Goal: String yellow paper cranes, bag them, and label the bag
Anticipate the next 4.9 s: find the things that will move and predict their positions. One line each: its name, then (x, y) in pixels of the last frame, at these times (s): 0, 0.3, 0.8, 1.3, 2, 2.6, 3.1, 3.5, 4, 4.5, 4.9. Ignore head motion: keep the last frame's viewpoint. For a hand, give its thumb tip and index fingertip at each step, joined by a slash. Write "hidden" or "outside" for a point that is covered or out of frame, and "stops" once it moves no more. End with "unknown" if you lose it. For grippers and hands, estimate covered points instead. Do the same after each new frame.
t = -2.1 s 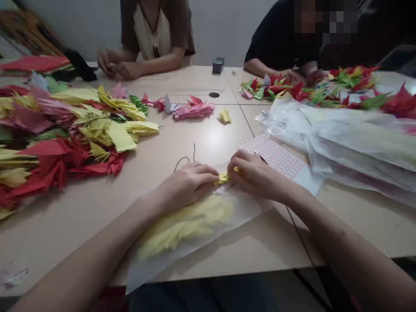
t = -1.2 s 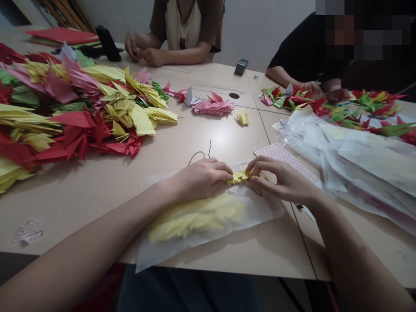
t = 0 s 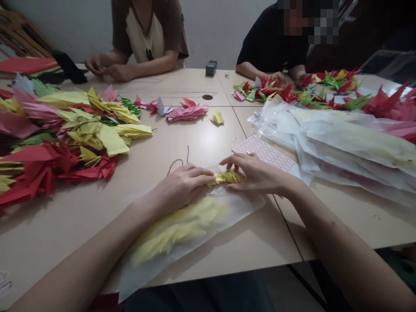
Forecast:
string of yellow paper cranes: (219, 179) (218, 177) (218, 178) (218, 177) (218, 162) (215, 177) (216, 181) stops
left hand: (205, 183)/(217, 181) (206, 184)/(216, 181) (205, 183)/(216, 181) (206, 184)/(216, 180) (200, 174)/(215, 168) (201, 180)/(211, 174) (197, 183)/(215, 181) (196, 181)/(215, 180) (198, 182)/(216, 181) (198, 182)/(220, 177) (199, 182)/(219, 172)
right hand: (227, 187)/(221, 169) (230, 177)/(227, 172) (232, 180)/(226, 176) (234, 177)/(228, 173) (236, 162)/(227, 155) (222, 179)/(218, 175) (230, 182)/(224, 176) (228, 180)/(222, 176) (225, 181)/(221, 179) (226, 181)/(224, 180) (227, 186)/(220, 172)

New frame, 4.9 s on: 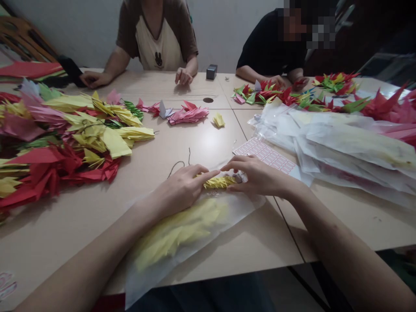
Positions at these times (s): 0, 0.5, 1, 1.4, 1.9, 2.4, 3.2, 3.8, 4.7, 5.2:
string of yellow paper cranes: (218, 183) (207, 183) (210, 182) (210, 182) (208, 182) (211, 182) stops
left hand: (201, 183)/(221, 174) (173, 169)/(185, 167) (183, 176)/(186, 172) (182, 177)/(185, 174) (181, 174)/(183, 172) (182, 178)/(184, 180) (181, 180)/(187, 180) (192, 179)/(190, 180) (191, 179)/(197, 178) (192, 183)/(196, 186)

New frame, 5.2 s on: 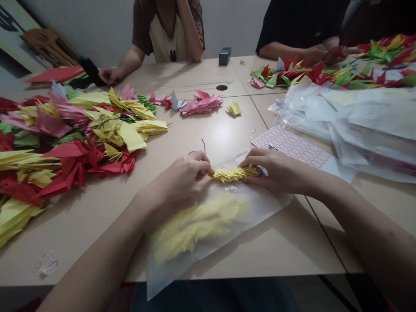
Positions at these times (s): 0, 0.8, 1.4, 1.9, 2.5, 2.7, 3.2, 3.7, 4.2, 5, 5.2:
string of yellow paper cranes: (229, 175) (230, 175) (230, 175) (231, 175) (233, 174) (233, 174) (235, 174) (235, 173) (235, 175) (238, 176) (239, 174)
left hand: (207, 175)/(211, 179) (215, 172)/(210, 178) (214, 172)/(218, 172) (215, 174)/(223, 179) (230, 174)/(221, 180) (228, 177)/(222, 176) (231, 175)/(231, 175) (236, 185)/(234, 182) (236, 185)/(235, 182) (240, 184)/(241, 177) (241, 186)/(250, 164)
right hand: (245, 178)/(239, 172) (245, 178)/(239, 172) (244, 178)/(238, 171) (244, 178)/(239, 172) (243, 178)/(240, 173) (243, 178)/(240, 173) (243, 178)/(239, 174) (244, 177)/(239, 172) (251, 179)/(241, 169) (259, 173)/(246, 164) (258, 174)/(248, 169)

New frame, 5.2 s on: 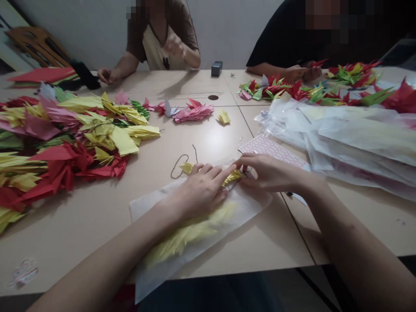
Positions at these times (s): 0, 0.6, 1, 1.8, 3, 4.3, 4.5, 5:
string of yellow paper cranes: (226, 179) (226, 176) (224, 176) (212, 183) (220, 171) (222, 174) (225, 175) (225, 176)
left hand: (227, 189)/(236, 169) (227, 190)/(236, 172) (226, 189)/(236, 177) (173, 167)/(188, 159) (197, 175)/(196, 169) (199, 165)/(194, 171) (198, 170)/(196, 174) (203, 172)/(197, 181)
right hand: (243, 178)/(234, 174) (247, 182)/(231, 173) (243, 178)/(234, 170) (232, 181)/(229, 174) (205, 170)/(202, 168) (203, 176)/(199, 167) (209, 171)/(203, 162) (206, 177)/(204, 174)

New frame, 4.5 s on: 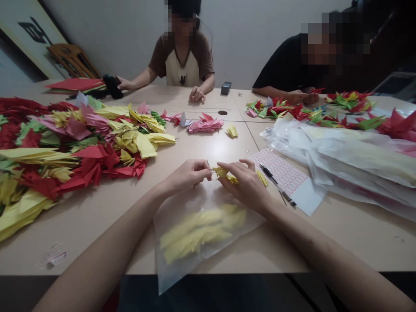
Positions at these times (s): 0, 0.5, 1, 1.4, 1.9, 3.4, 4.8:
left hand: (213, 174)/(210, 178) (218, 176)/(210, 184) (208, 174)/(204, 182) (208, 169)/(203, 175) (205, 167)/(201, 172) (222, 174)/(219, 183) (198, 173)/(195, 177)
right hand: (222, 177)/(217, 168) (219, 181)/(217, 178) (222, 184)/(219, 180) (226, 179)/(219, 173) (228, 179)/(227, 177) (223, 181)/(220, 178) (229, 189)/(224, 184)

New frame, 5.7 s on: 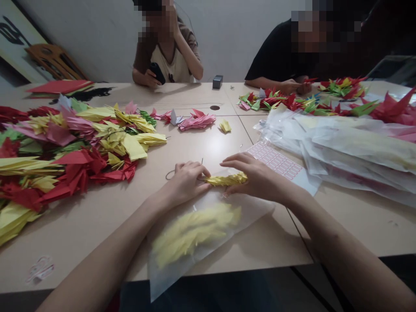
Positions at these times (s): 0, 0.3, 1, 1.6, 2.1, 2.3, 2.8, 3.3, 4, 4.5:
left hand: (209, 184)/(208, 180) (214, 187)/(210, 180) (212, 185)/(209, 181) (212, 185)/(209, 181) (212, 185)/(209, 181) (212, 185)/(208, 181) (212, 184)/(209, 181) (213, 185)/(209, 181) (212, 190)/(210, 178) (197, 174)/(199, 178)
right hand: (227, 190)/(219, 169) (233, 186)/(229, 180) (242, 182)/(234, 176) (236, 180)/(227, 179) (249, 179)/(241, 178) (248, 185)/(236, 172) (255, 184)/(243, 177) (244, 190)/(236, 178) (229, 186)/(222, 178) (211, 186)/(209, 175)

